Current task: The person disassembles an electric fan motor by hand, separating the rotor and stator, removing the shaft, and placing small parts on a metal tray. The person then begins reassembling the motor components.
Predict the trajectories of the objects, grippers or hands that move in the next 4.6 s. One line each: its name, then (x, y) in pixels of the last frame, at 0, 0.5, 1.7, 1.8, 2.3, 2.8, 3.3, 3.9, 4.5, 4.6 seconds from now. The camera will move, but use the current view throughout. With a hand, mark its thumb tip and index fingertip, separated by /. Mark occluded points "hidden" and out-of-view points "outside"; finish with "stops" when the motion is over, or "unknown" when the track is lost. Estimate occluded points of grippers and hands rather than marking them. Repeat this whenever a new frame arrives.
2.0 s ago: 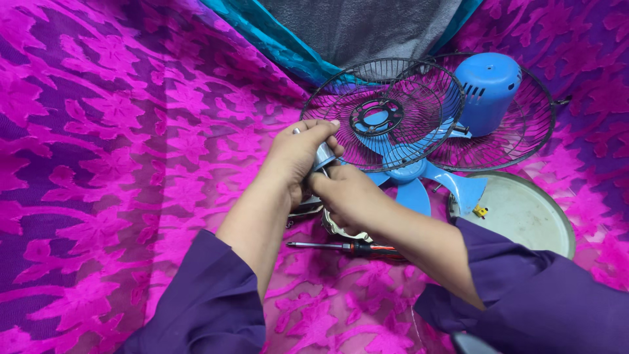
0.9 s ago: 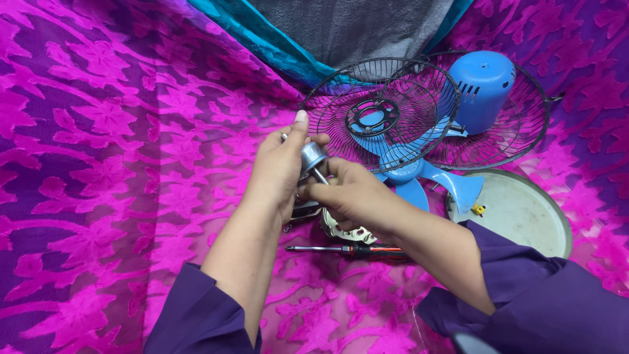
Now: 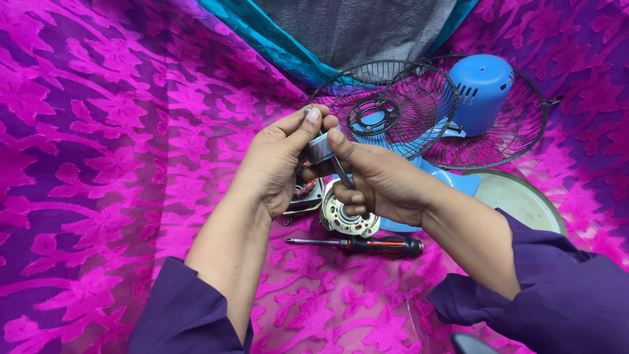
silver motor rotor with shaft: (322, 148) (351, 161) (360, 201) (360, 198) hidden hidden hidden (358, 205) stops
square stator with copper windings: (306, 193) (306, 193) (295, 189) (291, 183) (277, 173) (280, 181) (278, 185) stops
round slotted metal motor end cover: (305, 209) (305, 209) (299, 210) (295, 205) (286, 206) (275, 206) stops
left hand: (313, 113)/(325, 111) (317, 172)/(287, 136) (307, 219)/(274, 168) (306, 211)/(268, 165) (291, 194)/(247, 147) (308, 211)/(252, 160) (300, 211)/(260, 169) (303, 213)/(262, 173) stops
right hand: (335, 128)/(306, 162) (337, 177)/(349, 151) (356, 216)/(349, 184) (353, 208)/(343, 179) (298, 201)/(290, 143) (273, 199)/(277, 151) (278, 206)/(270, 158) (288, 210)/(278, 162) stops

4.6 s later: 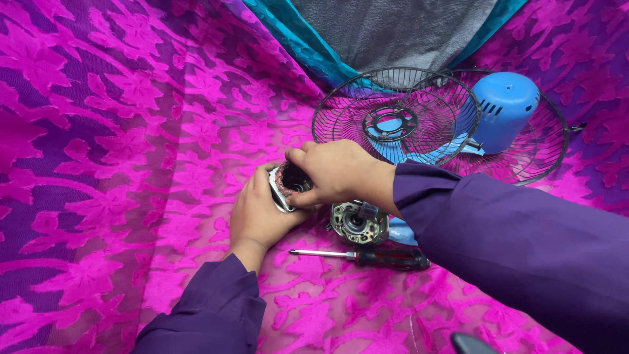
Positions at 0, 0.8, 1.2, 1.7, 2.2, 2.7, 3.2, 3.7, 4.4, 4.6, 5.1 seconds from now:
right hand: (295, 205)/(294, 158) (295, 207)/(299, 160) (296, 205)/(288, 158) (288, 201)/(302, 162) (291, 195)/(311, 171) (297, 201)/(303, 162) (292, 211)/(299, 156) (292, 209)/(301, 164) (291, 216)/(294, 155) (292, 216)/(294, 159) (310, 213)/(280, 154)

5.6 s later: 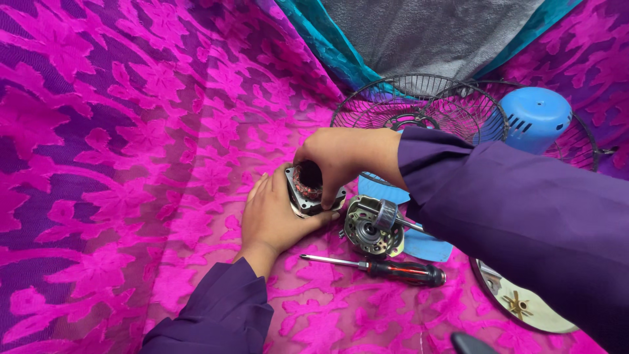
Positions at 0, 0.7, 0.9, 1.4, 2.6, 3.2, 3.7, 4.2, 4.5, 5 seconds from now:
left hand: (336, 216)/(287, 168) (333, 218)/(288, 167) (334, 219)/(289, 165) (335, 220)/(291, 165) (321, 217)/(289, 163) (324, 217)/(288, 164) (325, 217)/(288, 164) (326, 219)/(291, 165) (331, 219)/(290, 165) (333, 219)/(289, 165)
right hand: (332, 206)/(300, 169) (332, 209)/(301, 168) (333, 210)/(302, 167) (330, 212)/(304, 166) (300, 216)/(326, 163) (305, 222)/(325, 168) (303, 218)/(324, 167) (304, 220)/(334, 173) (308, 212)/(325, 169) (306, 206)/(323, 167)

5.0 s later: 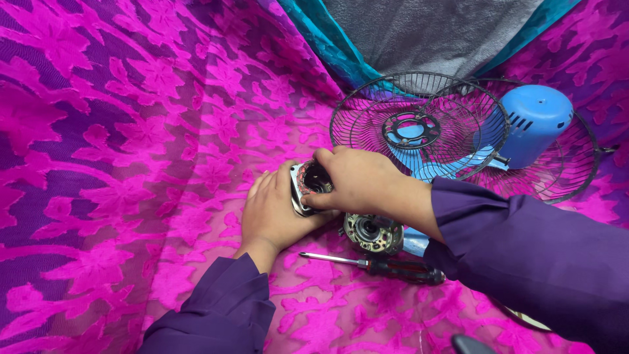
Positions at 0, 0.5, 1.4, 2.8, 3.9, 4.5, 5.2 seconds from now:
square stator with copper windings: (313, 183) (314, 183) (315, 184) (316, 182) (351, 172) (353, 175) (297, 165)
round slotted metal motor end cover: (302, 207) (302, 208) (302, 208) (302, 208) (285, 179) stops
left hand: (334, 216)/(290, 161) (324, 213)/(293, 163) (330, 213)/(295, 162) (322, 215)/(298, 161) (357, 173)/(334, 129) (351, 154)/(337, 136) (278, 153)/(283, 145)
right hand: (307, 202)/(324, 164) (314, 207)/(311, 152) (320, 206)/(313, 150) (315, 210)/(315, 149) (367, 133)/(336, 159) (369, 143)/(342, 152) (351, 152)/(321, 168)

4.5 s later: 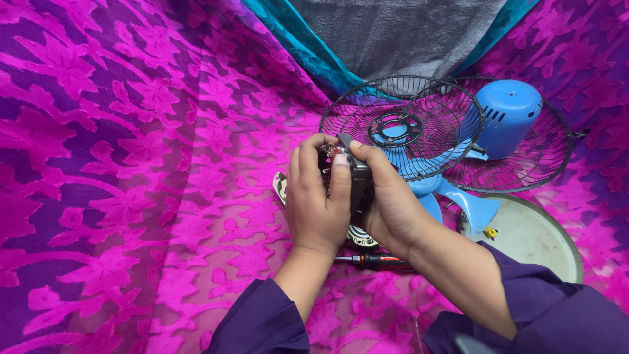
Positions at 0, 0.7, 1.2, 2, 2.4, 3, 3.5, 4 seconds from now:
square stator with copper windings: (346, 177) (291, 171) (261, 176) (258, 185) (259, 189) (254, 180) (245, 184) (242, 185)
round slotted metal motor end cover: (282, 187) (282, 187) (305, 190) (310, 192) (310, 193) (305, 193) (309, 193) (329, 159)
left hand: (343, 157)/(328, 140) (272, 160)/(276, 153) (226, 166)/(239, 157) (218, 176)/(242, 170) (220, 175)/(240, 174) (271, 165)/(231, 161) (251, 178)/(209, 155) (310, 168)/(282, 132)
right hand: (360, 145)/(334, 155) (343, 155)/(315, 172) (319, 231)/(310, 199) (320, 227)/(322, 203) (321, 226)/(309, 191) (322, 232)/(310, 192) (323, 224)/(317, 195) (352, 151)/(337, 154)

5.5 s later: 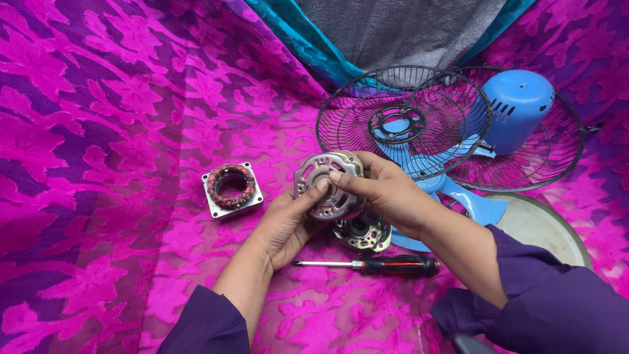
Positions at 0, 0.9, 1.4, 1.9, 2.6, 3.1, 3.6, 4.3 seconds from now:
round slotted metal motor end cover: (329, 186) (314, 192) (305, 190) (311, 196) (307, 196) (309, 190) stops
left hand: (320, 186)/(329, 182) (303, 192)/(314, 186) (299, 186)/(306, 180) (310, 197)/(303, 174) (305, 197)/(301, 174) (307, 195)/(301, 175) (309, 196)/(303, 174) (305, 192)/(301, 178)
right hand: (337, 174)/(331, 159) (316, 180)/(305, 162) (317, 226)/(305, 151) (337, 222)/(292, 165) (333, 219)/(301, 159) (324, 187)/(320, 152) (337, 167)/(336, 159) (323, 179)/(322, 157)

